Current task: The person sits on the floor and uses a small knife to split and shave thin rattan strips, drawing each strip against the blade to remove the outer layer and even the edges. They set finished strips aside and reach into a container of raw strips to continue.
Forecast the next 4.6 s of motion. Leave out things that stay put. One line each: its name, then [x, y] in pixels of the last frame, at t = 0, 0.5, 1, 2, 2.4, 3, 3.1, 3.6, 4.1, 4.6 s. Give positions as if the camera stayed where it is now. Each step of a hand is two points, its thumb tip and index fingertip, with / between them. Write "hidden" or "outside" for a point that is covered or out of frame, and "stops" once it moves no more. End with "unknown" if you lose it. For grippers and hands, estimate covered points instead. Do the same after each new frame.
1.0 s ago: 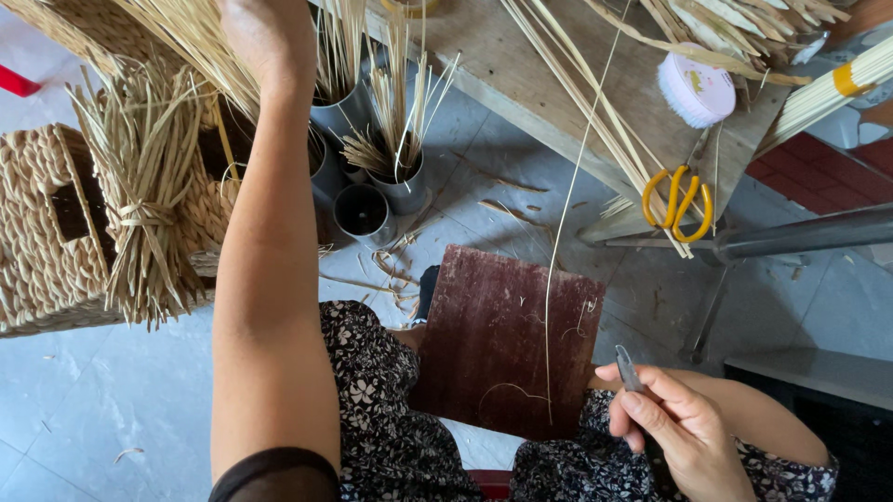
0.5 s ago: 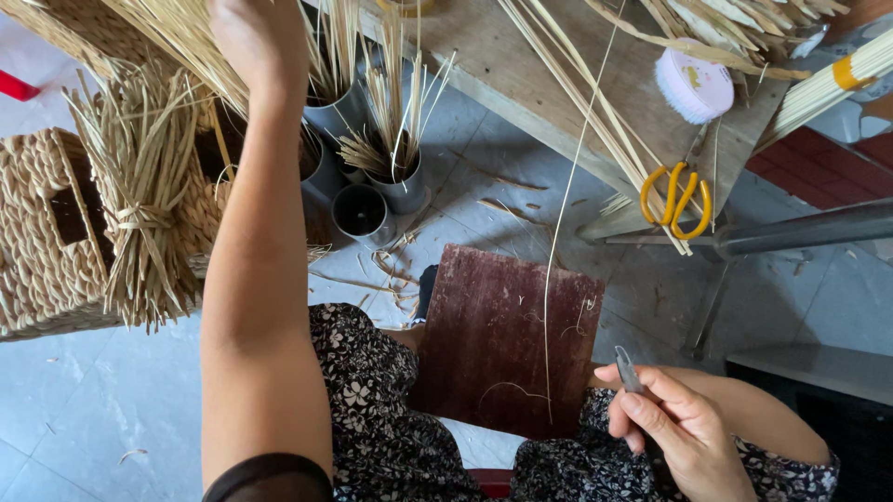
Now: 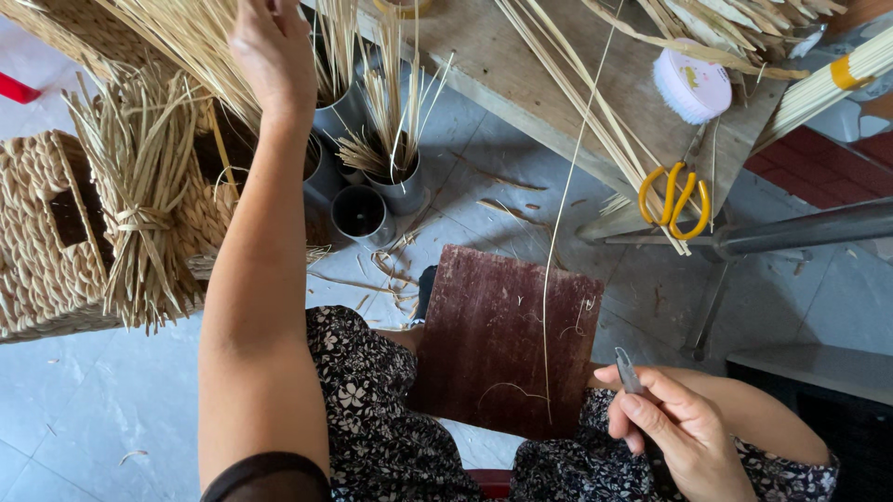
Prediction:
small dark-handled knife: [643, 416] [641, 416] [640, 416] [613, 379] [605, 347] [636, 312] [638, 314] [549, 398] [527, 398] [602, 432]
long thin rattan strip: [565, 195] [565, 195] [565, 195] [565, 195] [546, 173] hidden hidden [561, 453] [569, 450] outside
left hand: outside [303, 28]/[306, 31] [313, 44]/[312, 44] [472, 178]/[475, 147] [525, 217]/[532, 220] [365, 352]/[382, 306] [347, 408]/[356, 371] [476, 425]/[490, 403] [475, 415]/[483, 400] [401, 485]/[414, 468]
right hand: [629, 403]/[605, 378] [628, 402]/[603, 376] [627, 401]/[602, 376] [608, 366]/[581, 340] [598, 337]/[575, 312] [627, 281]/[607, 256] [627, 291]/[605, 265] [530, 384]/[508, 341] [515, 380]/[495, 355] [600, 411]/[581, 374]

